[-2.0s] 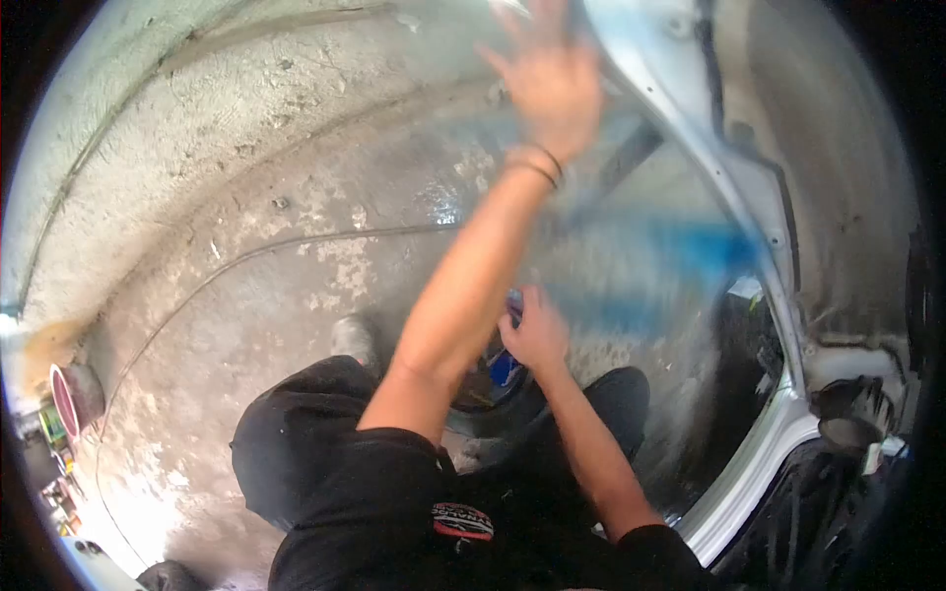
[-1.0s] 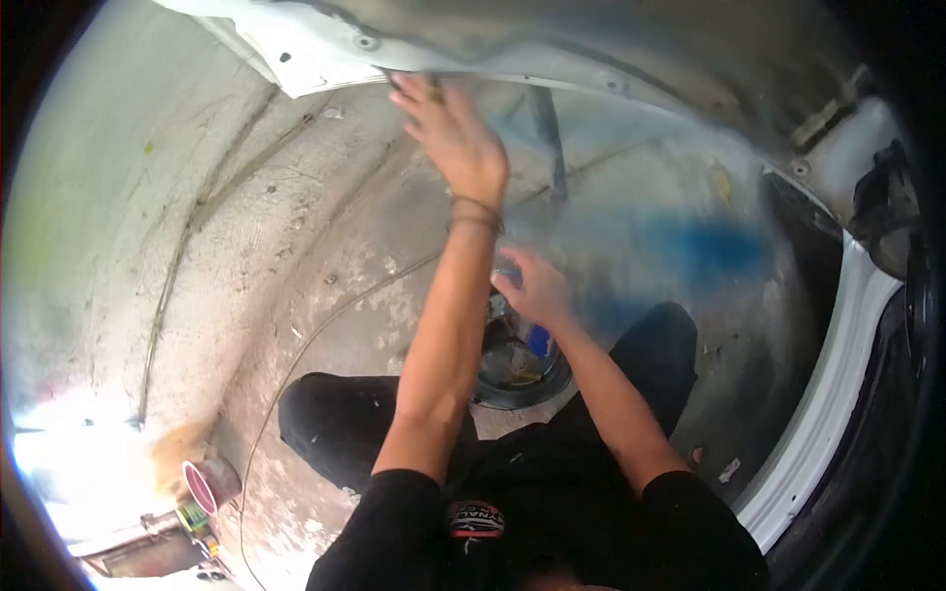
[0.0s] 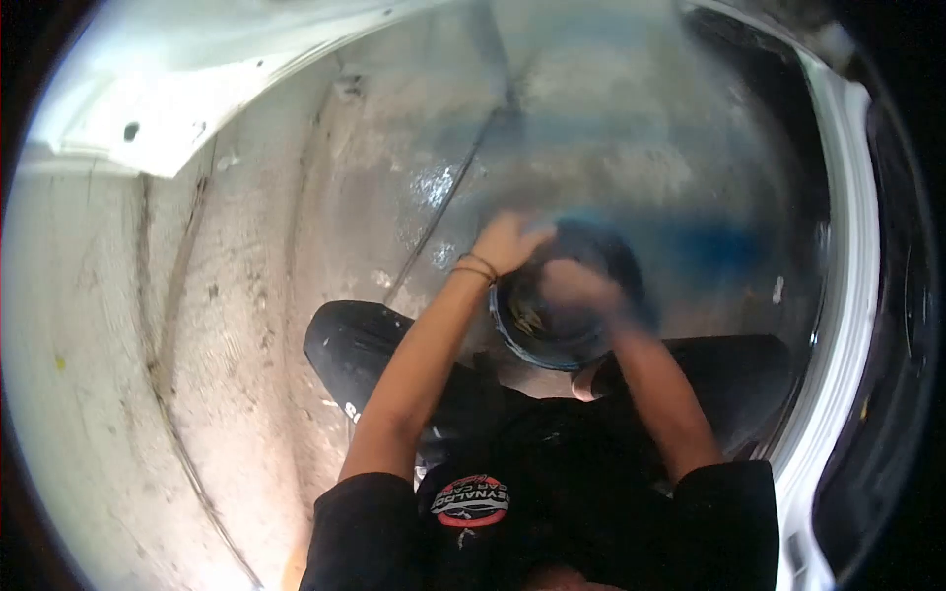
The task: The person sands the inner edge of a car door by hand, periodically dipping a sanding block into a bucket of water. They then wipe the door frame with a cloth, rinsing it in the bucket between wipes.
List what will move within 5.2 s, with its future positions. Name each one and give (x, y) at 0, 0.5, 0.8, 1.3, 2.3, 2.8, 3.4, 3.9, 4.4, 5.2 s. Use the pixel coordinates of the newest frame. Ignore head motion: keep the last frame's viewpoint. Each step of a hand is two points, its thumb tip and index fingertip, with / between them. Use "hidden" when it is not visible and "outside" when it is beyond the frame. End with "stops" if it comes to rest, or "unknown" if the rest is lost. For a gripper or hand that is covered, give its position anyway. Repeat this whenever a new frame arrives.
blue plastic bucket: (568, 293) (563, 306) (565, 305) (600, 264) (584, 268) (566, 262) (592, 253) (583, 254) (564, 259) (593, 257)
dark sandpaper piece: outside outside hidden hidden (765, 47) (780, 39) (786, 42) (791, 51) (792, 66) (826, 74)
left hand: (553, 231)/(542, 226) (542, 236)/(524, 230) (545, 234)/(530, 231) (579, 198)/(569, 193) (587, 198)/(575, 183) (571, 193)/(554, 183) (601, 196)/(579, 187) (588, 197)/(572, 184) (562, 196)/(543, 189) (602, 199)/(574, 185)
right hand: (548, 290)/(546, 283) outside (721, 11)/outside (777, 41)/(756, 23) (770, 37)/(742, 23) (790, 43)/(763, 25) (802, 52)/(776, 32) (795, 49)/(778, 39) (801, 62)/(786, 67) (840, 71)/(843, 68)

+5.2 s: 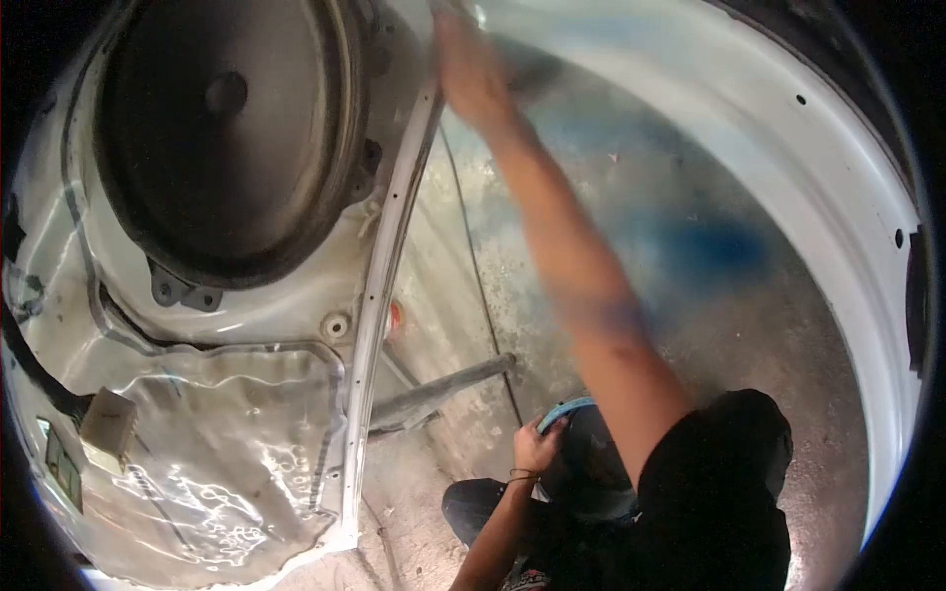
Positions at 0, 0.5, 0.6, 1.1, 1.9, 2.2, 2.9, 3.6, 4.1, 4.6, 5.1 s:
blue plastic bucket: (596, 460) (595, 458) (596, 461) (595, 457) (595, 461) (596, 458) (605, 458) (591, 419) (601, 411) stops
dark sandpaper piece: (460, 55) (454, 9) (452, 10) (446, 20) hidden hidden (415, 182) hidden hidden (441, 171) (448, 132)
left hand: (564, 423)/(550, 418) (563, 421)/(553, 419) (563, 420)/(555, 420) (562, 417)/(552, 416) (563, 420)/(556, 420) (562, 421)/(552, 418) (556, 419)/(545, 413) (541, 414)/(539, 415) (548, 405)/(542, 399) stops
right hand: (431, 34)/(434, 8) (438, 37)/(437, 19) (430, 40)/(430, 24) (430, 44)/(425, 17) (417, 66)/(418, 44) (410, 87)/(412, 75) (402, 199)/(422, 156) (593, 434)/(599, 423) (588, 404)/(590, 383) (417, 155)/(423, 148) (435, 113)/(444, 111)

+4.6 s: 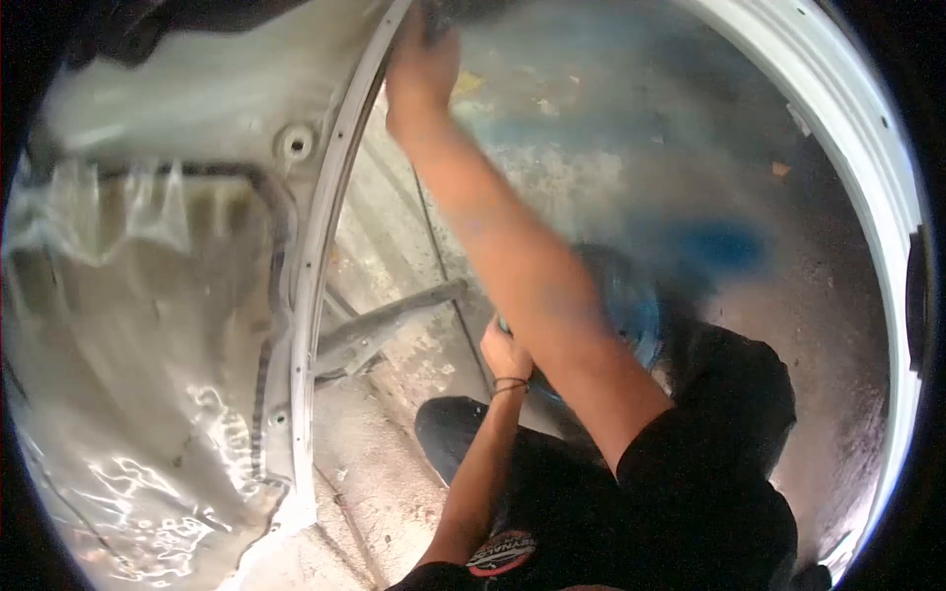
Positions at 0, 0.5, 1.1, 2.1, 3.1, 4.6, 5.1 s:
dark sandpaper piece: (432, 24) (436, 0) hidden (449, 20) hidden (365, 171) (355, 179)
right hand: outside/(412, 4) outside outside (429, 39)/(440, 22) outside (366, 157)/(378, 142) (338, 135)/(335, 127)

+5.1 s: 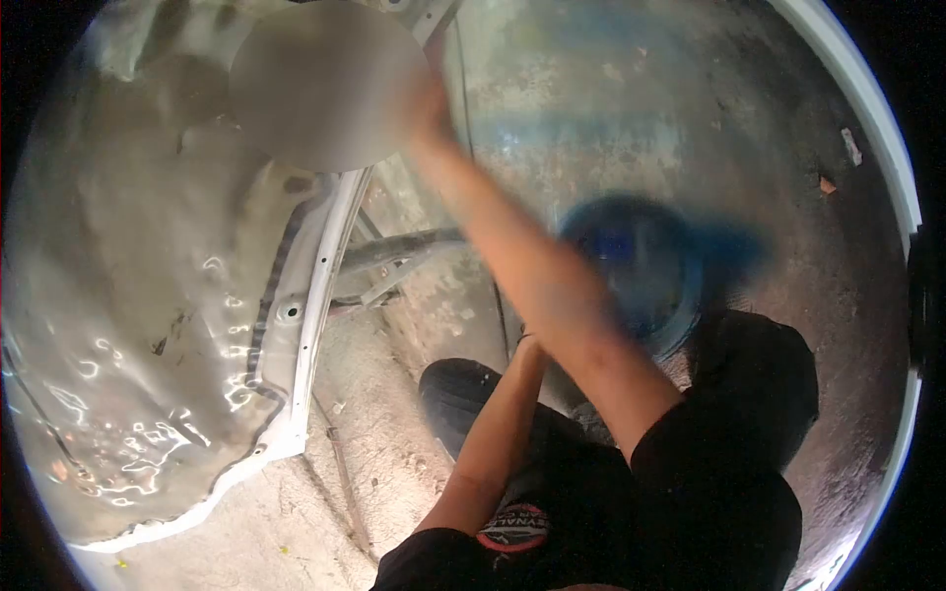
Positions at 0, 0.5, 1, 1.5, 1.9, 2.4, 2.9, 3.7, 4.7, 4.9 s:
blue plastic bucket: (627, 276) (626, 277) (628, 281) (615, 288) (619, 286) (620, 286) (608, 292) stops
dark sandpaper piece: (422, 79) (410, 88) (475, 2) outside outside outside outside hidden hidden hidden
right hand: (413, 32)/(408, 30) (402, 75)/(394, 69) outside outside outside outside outside outside unknown

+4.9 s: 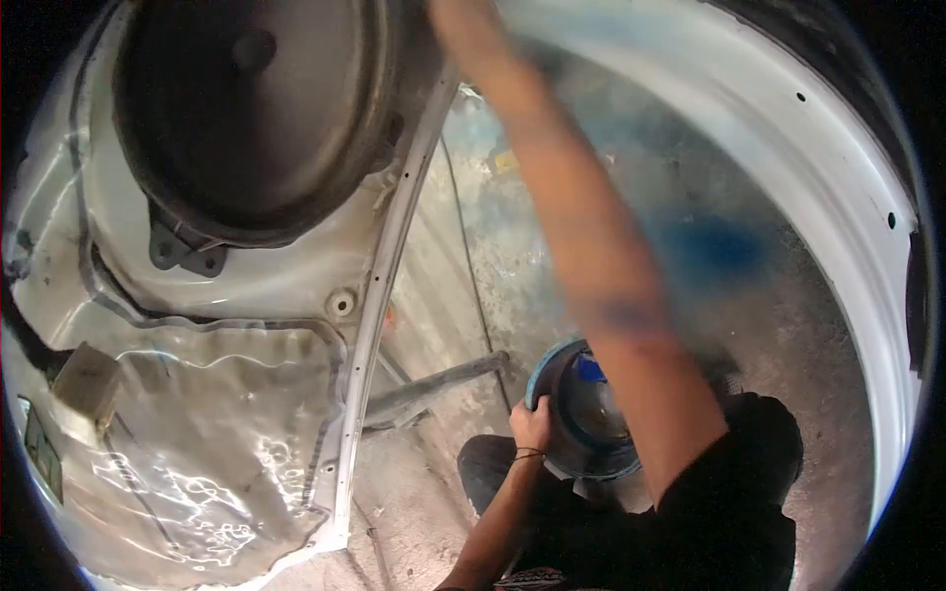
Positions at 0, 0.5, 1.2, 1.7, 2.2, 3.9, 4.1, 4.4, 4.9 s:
blue plastic bucket: (591, 408) (595, 407) (610, 405) (598, 405) stops
dark sandpaper piece: hidden hidden hidden hidden hidden (388, 214) (389, 214) (391, 213) (378, 275)
right hand: outside outside (541, 310)/(545, 267) (462, 349)/(456, 315) (485, 157)/(454, 149) (384, 231)/(395, 179) (471, 73)/(425, 45) (389, 237)/(397, 184) (351, 323)/(388, 240)

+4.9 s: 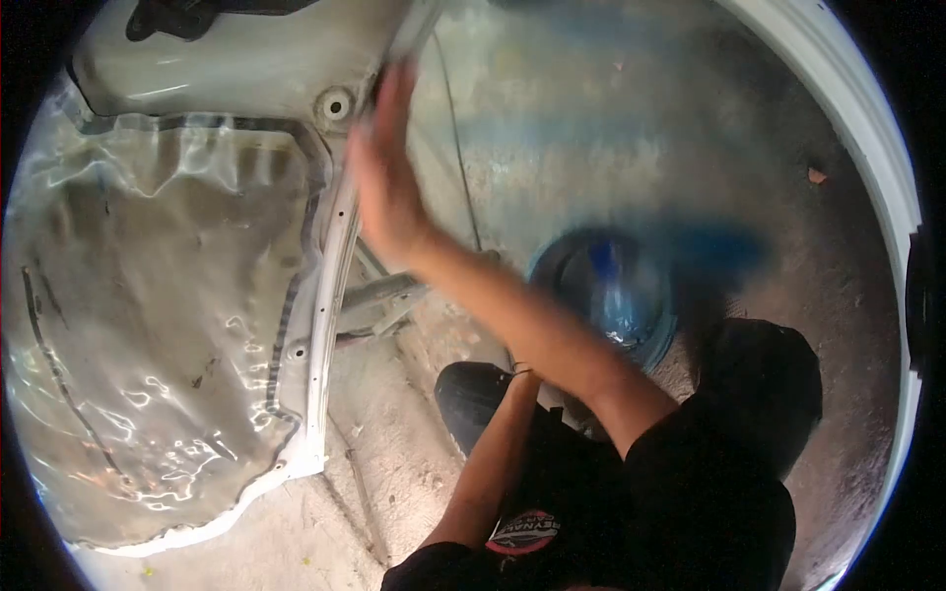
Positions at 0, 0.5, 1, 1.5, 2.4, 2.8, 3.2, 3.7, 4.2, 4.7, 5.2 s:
dark sandpaper piece: (384, 80) outside outside outside (400, 92) hidden hidden hidden hidden (357, 211) (358, 173)
left hand: (549, 299)/(543, 311) (552, 310)/(541, 309) (542, 307)/(536, 314) (535, 308)/(533, 317) (545, 318)/(539, 320) (545, 305)/(535, 314) (540, 300)/(537, 301) (537, 303)/(537, 302) (540, 304)/(539, 310) (546, 306)/(534, 306) (538, 311)/(520, 309)
right hand: (344, 127)/(398, 52) (396, 30)/(390, 18) (417, 7)/outside outside (408, 66)/(386, 67) (400, 40)/(402, 44) (409, 20)/(391, 27) (436, 29)/(431, 38) outside (359, 245)/(348, 202) (371, 217)/(353, 166)

